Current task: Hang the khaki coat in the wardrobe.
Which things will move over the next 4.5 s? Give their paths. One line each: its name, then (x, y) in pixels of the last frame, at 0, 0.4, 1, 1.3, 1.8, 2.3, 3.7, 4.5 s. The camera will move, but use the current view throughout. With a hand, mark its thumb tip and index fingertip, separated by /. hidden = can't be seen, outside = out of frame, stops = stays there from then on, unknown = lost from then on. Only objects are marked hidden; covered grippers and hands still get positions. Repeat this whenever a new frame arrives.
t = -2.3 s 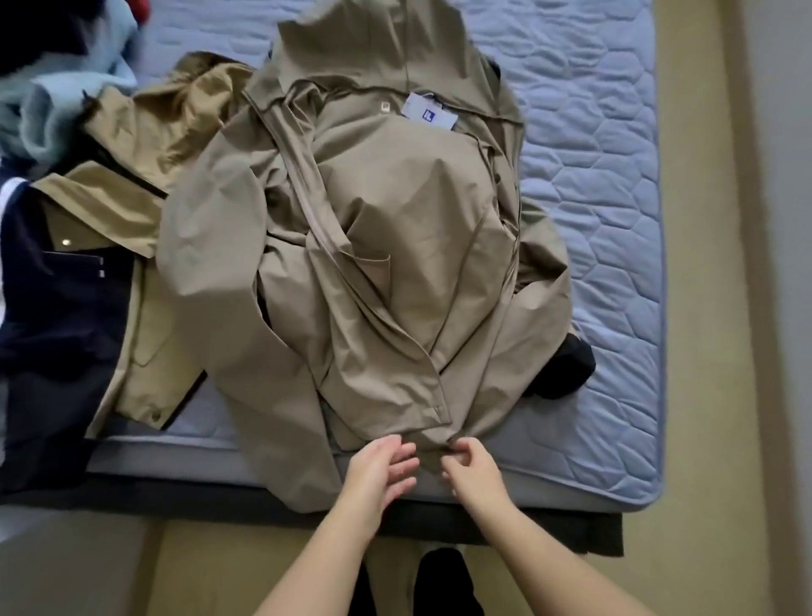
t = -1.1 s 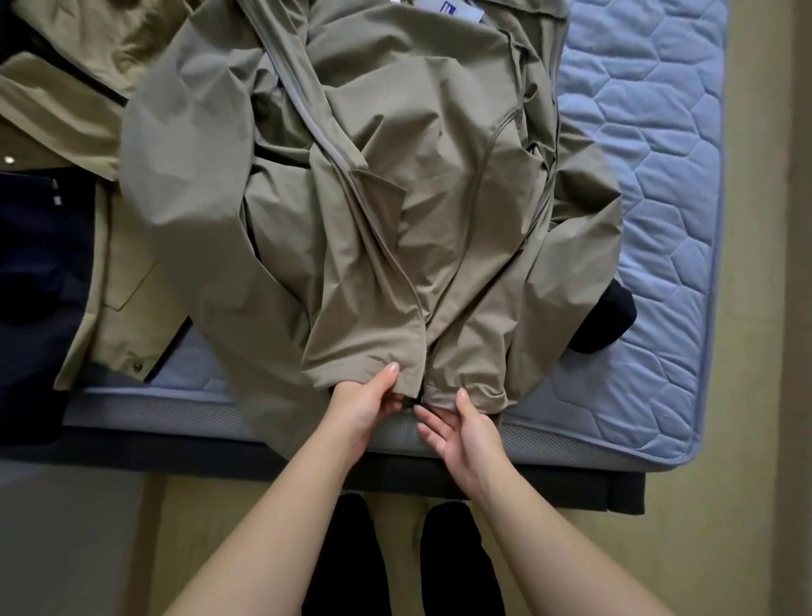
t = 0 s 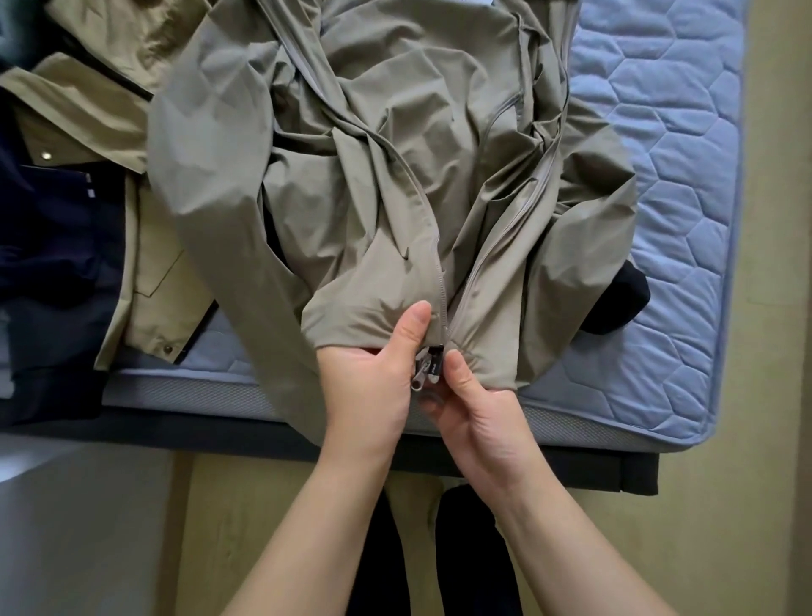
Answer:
khaki hooded coat: (400, 171) (400, 174) (403, 172) (400, 173) (391, 179) (382, 166) (368, 173) (396, 208)
left hand: (421, 300)/(406, 291) (424, 299)/(400, 279) (451, 327)/(445, 303) (454, 343)/(440, 346) (443, 353)/(397, 373) (388, 370)/(345, 379) (325, 243)/(312, 229) outside/(399, 40)
right hand: (443, 352)/(418, 334) (451, 355)/(426, 334) (470, 351)/(464, 333) (459, 360)/(440, 384) (449, 377)/(463, 388) (489, 302)/(488, 305) (510, 54)/(503, 65) (502, 128)/(468, 119)

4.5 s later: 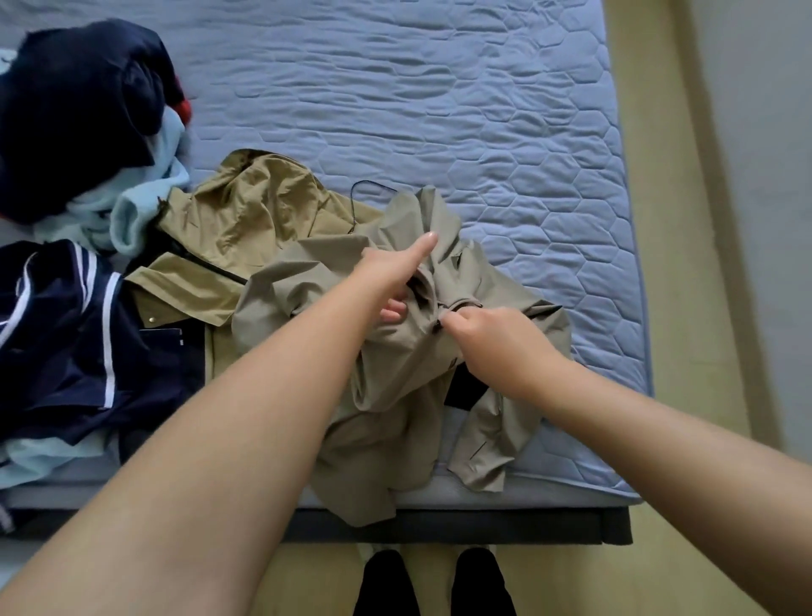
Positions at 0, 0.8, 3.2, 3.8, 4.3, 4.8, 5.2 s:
left hand: (435, 239)/(405, 269) (340, 366)/(343, 364) unknown
right hand: (467, 330)/(448, 321) (459, 345)/(463, 342) unknown

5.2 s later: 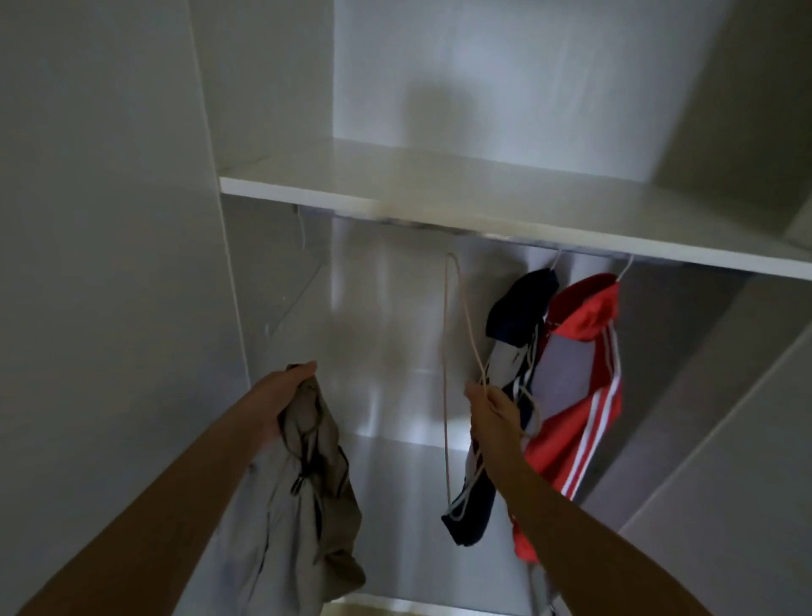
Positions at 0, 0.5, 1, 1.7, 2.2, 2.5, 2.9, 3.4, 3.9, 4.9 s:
khaki hooded coat: (298, 514) outside outside outside (460, 433) (459, 372) (463, 346) (444, 357) (435, 367) (454, 357)
peach wire hanger: (464, 387) (548, 471) (519, 587) (525, 499) (461, 386) (475, 298) (477, 277) (473, 281) (473, 281) (480, 282)
left hand: (318, 362)/(318, 382) (418, 436)/(417, 460) (416, 389)/(422, 417) (403, 457)/(384, 433) (400, 358)/(403, 353) (424, 313)/(410, 303) (430, 285)/(424, 298) (423, 293)/(423, 296) (401, 297)/(406, 301) (432, 333)/(431, 320)
right hand: (469, 387)/(471, 409) (655, 502)/(633, 565) outside (532, 454)/(522, 463) (463, 345)/(466, 371) (480, 264)/(477, 287) (478, 244)/(477, 260) (448, 346)/(441, 334) (425, 358)/(425, 359) (498, 300)/(486, 297)

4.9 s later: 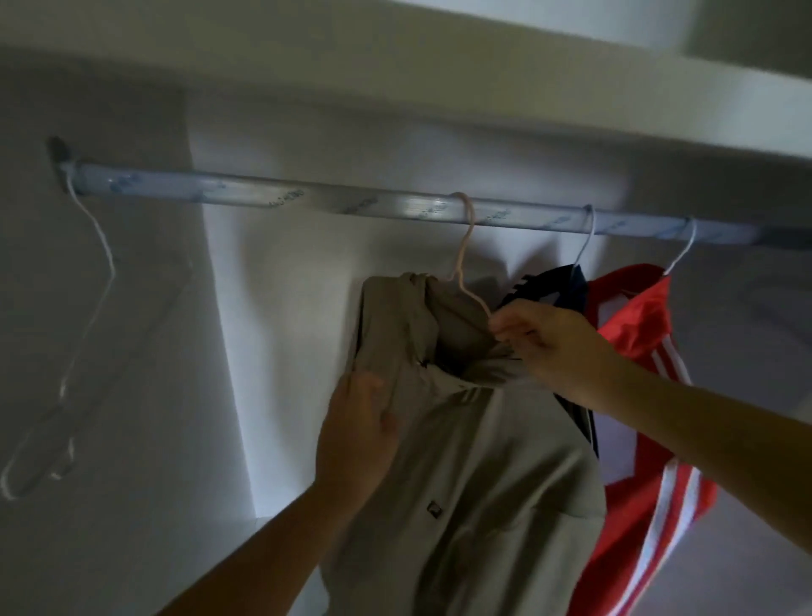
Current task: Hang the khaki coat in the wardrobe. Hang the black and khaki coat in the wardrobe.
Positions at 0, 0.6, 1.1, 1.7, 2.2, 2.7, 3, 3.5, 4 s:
khaki hooded coat: (463, 489) (484, 463) (458, 438) (494, 510) hidden hidden hidden hidden hidden
peach wire hanger: (462, 298) (447, 305) (440, 297) (437, 297) hidden hidden hidden hidden hidden
navy and white track jacket: (558, 298) (558, 298) (569, 447) (612, 476) hidden hidden hidden hidden hidden
left hand: (392, 403)/(386, 378) (479, 334)/(472, 327) (442, 323)/(448, 326) (467, 329)/(451, 332) unknown
right hand: (508, 331)/(487, 327) (488, 431)/(482, 412) (585, 338)/(603, 294) (641, 379)/(634, 371) unknown

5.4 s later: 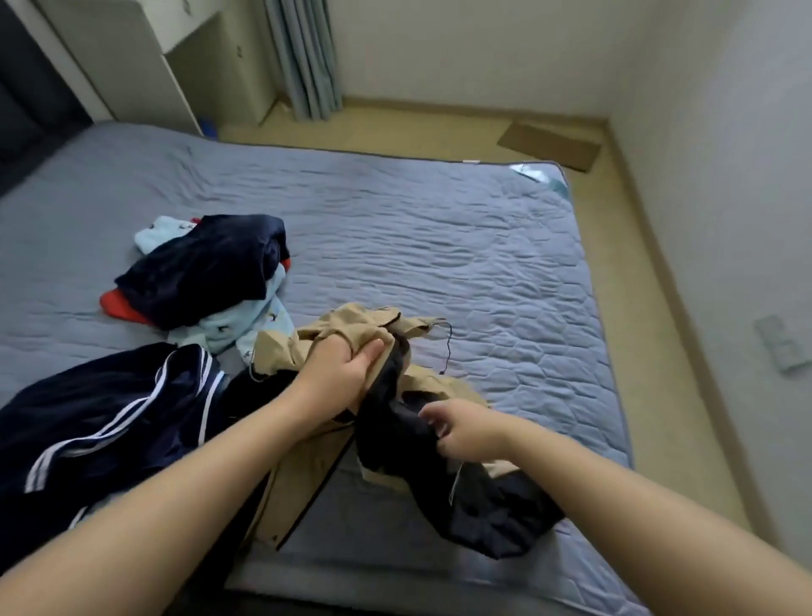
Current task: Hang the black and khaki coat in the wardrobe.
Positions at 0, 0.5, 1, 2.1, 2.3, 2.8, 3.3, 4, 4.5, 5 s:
black and khaki coat: (387, 419) (390, 464) (388, 460) (369, 459) (367, 460) (385, 467) (377, 459) (374, 460) (377, 333) outside
left hand: (382, 338)/(393, 345) (389, 501)/(389, 500) (376, 438)/(383, 432) (340, 390)/(350, 390) (353, 405)/(354, 393) (368, 429)/(380, 428) (378, 396)/(376, 408) (324, 356)/(321, 373) unknown
right hand: (440, 439)/(414, 436) (390, 442)/(398, 452) (406, 444)/(406, 449) (388, 432)/(391, 428) (395, 437)/(398, 434) (437, 435)/(450, 429) (407, 426)/(404, 442) (413, 381)/(433, 404) outside unknown

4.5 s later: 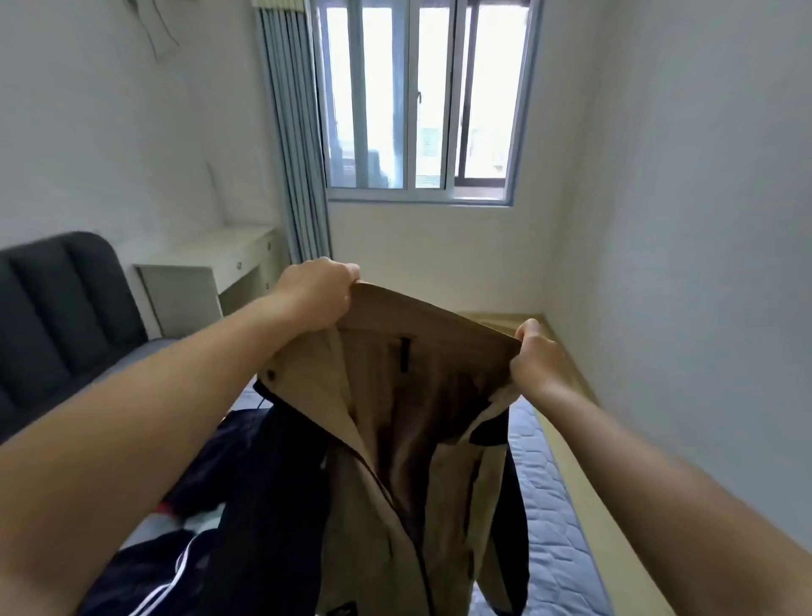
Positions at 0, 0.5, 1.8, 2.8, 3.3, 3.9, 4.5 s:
black and khaki coat: (387, 470) (438, 352) (436, 390) (433, 578) (433, 578) (421, 606) (400, 612)
left hand: (337, 279)/(346, 289) (242, 146)/(252, 166) (297, 194)/(330, 199) (399, 525)/(398, 511) outside outside outside
right hand: (535, 361)/(521, 346) (602, 161)/(584, 161) (626, 210)/(592, 206) (478, 535)/(470, 508) outside outside outside

